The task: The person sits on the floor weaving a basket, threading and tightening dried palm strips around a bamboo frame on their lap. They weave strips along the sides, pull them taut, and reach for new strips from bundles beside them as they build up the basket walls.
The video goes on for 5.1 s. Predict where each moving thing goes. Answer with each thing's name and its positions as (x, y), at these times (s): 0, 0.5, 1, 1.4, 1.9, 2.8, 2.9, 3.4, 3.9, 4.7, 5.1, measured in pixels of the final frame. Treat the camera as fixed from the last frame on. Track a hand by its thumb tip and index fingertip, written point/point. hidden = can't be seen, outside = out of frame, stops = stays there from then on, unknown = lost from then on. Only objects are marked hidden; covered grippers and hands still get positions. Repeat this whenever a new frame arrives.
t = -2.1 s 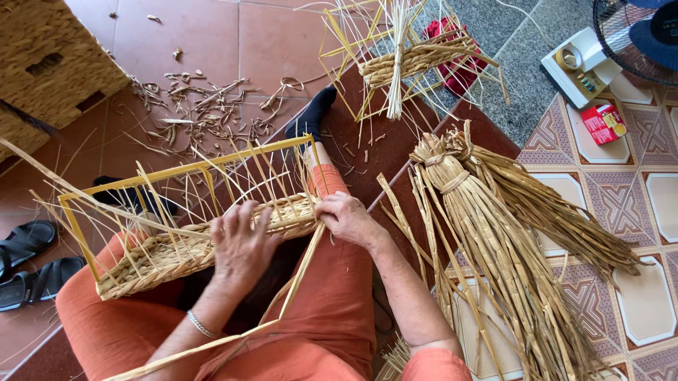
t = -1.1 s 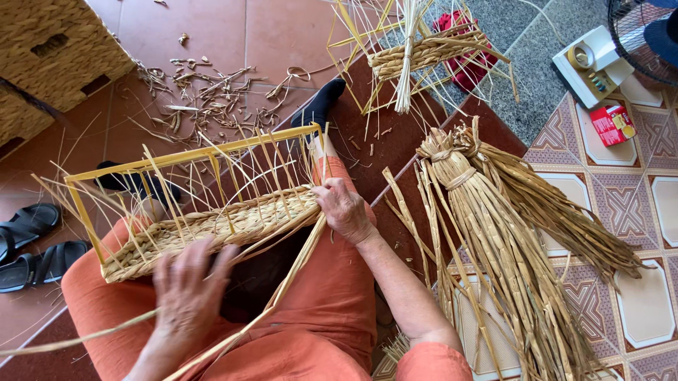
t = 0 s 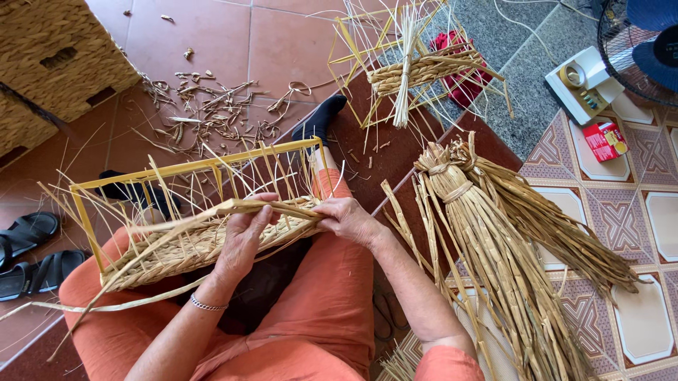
left hand: (275, 209)/(280, 195) (296, 203)/(300, 205) (292, 240)/(291, 215) (274, 236)/(277, 228) (273, 257)/(274, 238) (267, 249)/(279, 230) (278, 240)/(284, 226) (274, 220)/(287, 218) (252, 243)/(251, 228) (223, 253)/(209, 252) (195, 259)/(178, 253)
right hand: (319, 223)/(311, 210) (318, 215)/(311, 206) (310, 222)/(308, 222) (307, 218)/(313, 218) (303, 213)/(309, 191) (304, 223)/(300, 218) (306, 221)/(300, 216) (299, 220)/(297, 215) (293, 229)/(296, 223) (299, 215)/(301, 210) (400, 209)/(406, 208)

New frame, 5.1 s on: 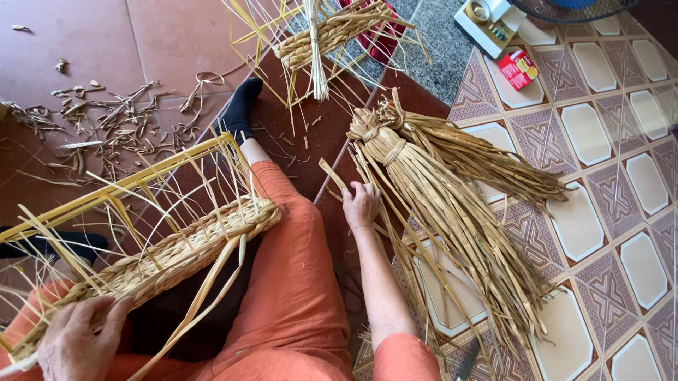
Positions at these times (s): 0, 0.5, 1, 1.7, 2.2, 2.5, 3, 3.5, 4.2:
partly woven basket with yellow frame: (132, 252) (119, 261) (128, 254) (127, 255) (127, 256) (130, 254) (134, 253) (126, 257) (132, 256)
long dried palm strip: (362, 207) (296, 257) (76, 369) (80, 347) (63, 350) (67, 347) outside (108, 220) (90, 370)
left hand: (127, 300)/(105, 300) (224, 257)/(218, 233) unknown
right hand: (341, 184)/(347, 182) (281, 241)/(280, 243) (268, 218)/(265, 217) (227, 234)/(228, 225) (234, 241)/(236, 237) (229, 224)/(231, 217) (222, 227)/(211, 227) (225, 236)/(221, 231) (222, 229)/(220, 226)

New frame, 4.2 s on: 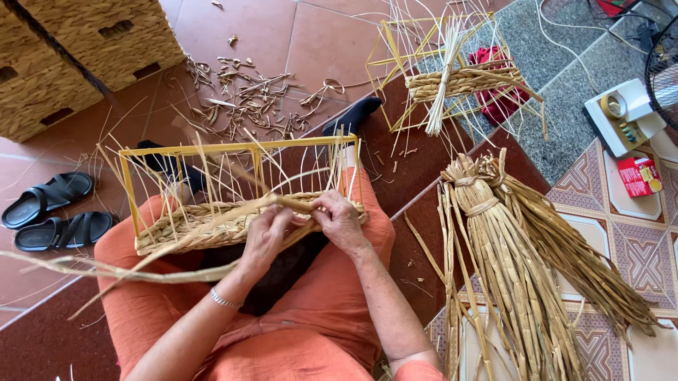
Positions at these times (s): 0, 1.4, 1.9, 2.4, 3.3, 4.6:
left hand: (294, 206)/(304, 211) (257, 268)/(256, 253) (254, 242)/(260, 229) (290, 215)/(287, 211) (247, 231)/(253, 210) (268, 251)/(260, 247)
right hand: (313, 210)/(313, 207) (307, 211)/(300, 199) (306, 227)/(296, 216) (306, 218)/(301, 211) (292, 225)/(291, 219) (290, 217)/(281, 209)

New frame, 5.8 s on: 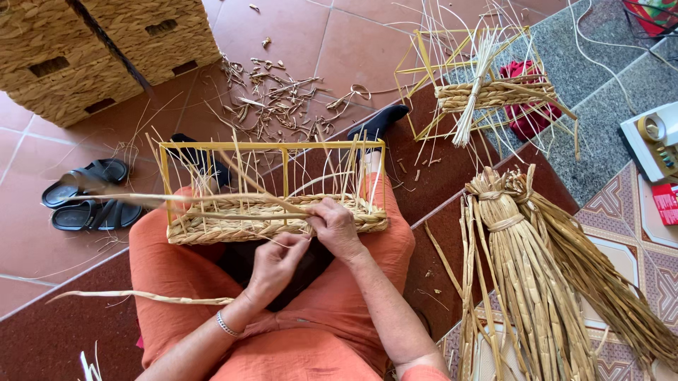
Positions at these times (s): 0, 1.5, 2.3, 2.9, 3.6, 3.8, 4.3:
left hand: (305, 236)/(307, 232) (249, 237)/(230, 238) (268, 263)/(257, 251) (276, 219)/(276, 208) (245, 205)/(238, 168) (246, 182)/(231, 159) (290, 186)/(297, 173)
right hand: (310, 218)/(309, 210) (305, 214)/(313, 204) (301, 213)/(296, 213) (300, 220)/(300, 213) (308, 208)/(312, 183) (299, 203)/(300, 183) (279, 213)/(287, 205)

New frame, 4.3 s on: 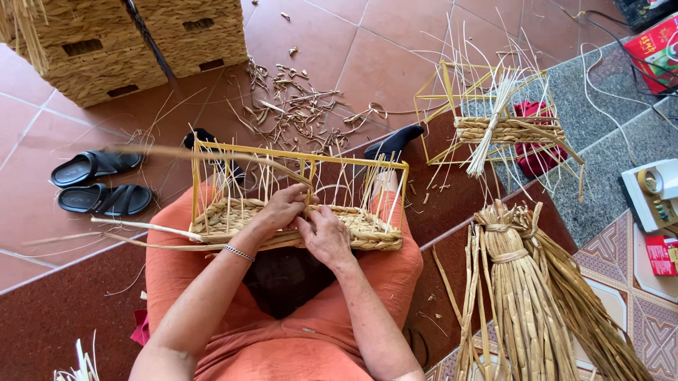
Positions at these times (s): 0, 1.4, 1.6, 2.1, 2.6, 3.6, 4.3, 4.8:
partly woven basket with yellow frame: (298, 205) (289, 209) (286, 209) (284, 208) (298, 203) stops
left hand: (316, 198)/(324, 185) (234, 228)/(238, 239) (247, 257)/(244, 255) (154, 244)/(166, 260) (93, 242)/(123, 240) (239, 244)/(246, 232) (302, 216)/(294, 210) (291, 261)/(290, 252)
right hand: (298, 221)/(305, 214) (369, 236)/(401, 222) (371, 236)/(400, 220) (378, 250)/(389, 234) (350, 241)/(352, 236) (299, 242)/(291, 226) (302, 230)/(301, 224) (291, 230)/(291, 222)

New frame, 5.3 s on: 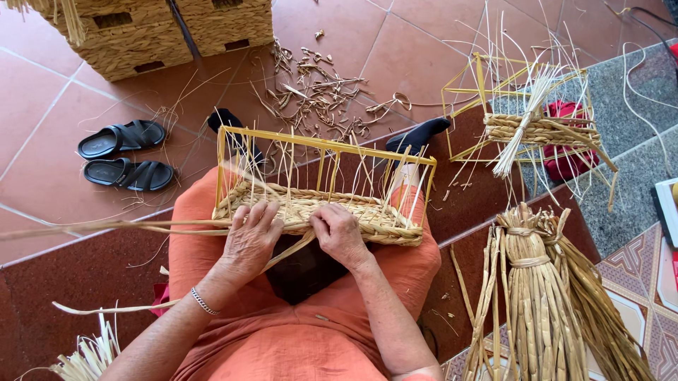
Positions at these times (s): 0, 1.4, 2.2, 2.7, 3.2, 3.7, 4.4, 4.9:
partly woven basket with yellow frame: (321, 195) (322, 193) (323, 192) (323, 192) (323, 193) (317, 193) (312, 184) (308, 188)
left hand: (275, 230)/(280, 217) (277, 232)/(291, 217) (290, 225)/(293, 226) (258, 223)/(266, 209) (257, 230)/(245, 228) (238, 211)/(218, 218) (242, 220)/(229, 227) (242, 215)/(230, 231)
right hand: (313, 218)/(314, 215) (309, 220)/(307, 214) (307, 214)/(305, 207) (296, 220)/(300, 221) (303, 213)/(305, 215) (406, 234)/(426, 223) (426, 373)/(413, 358) outside

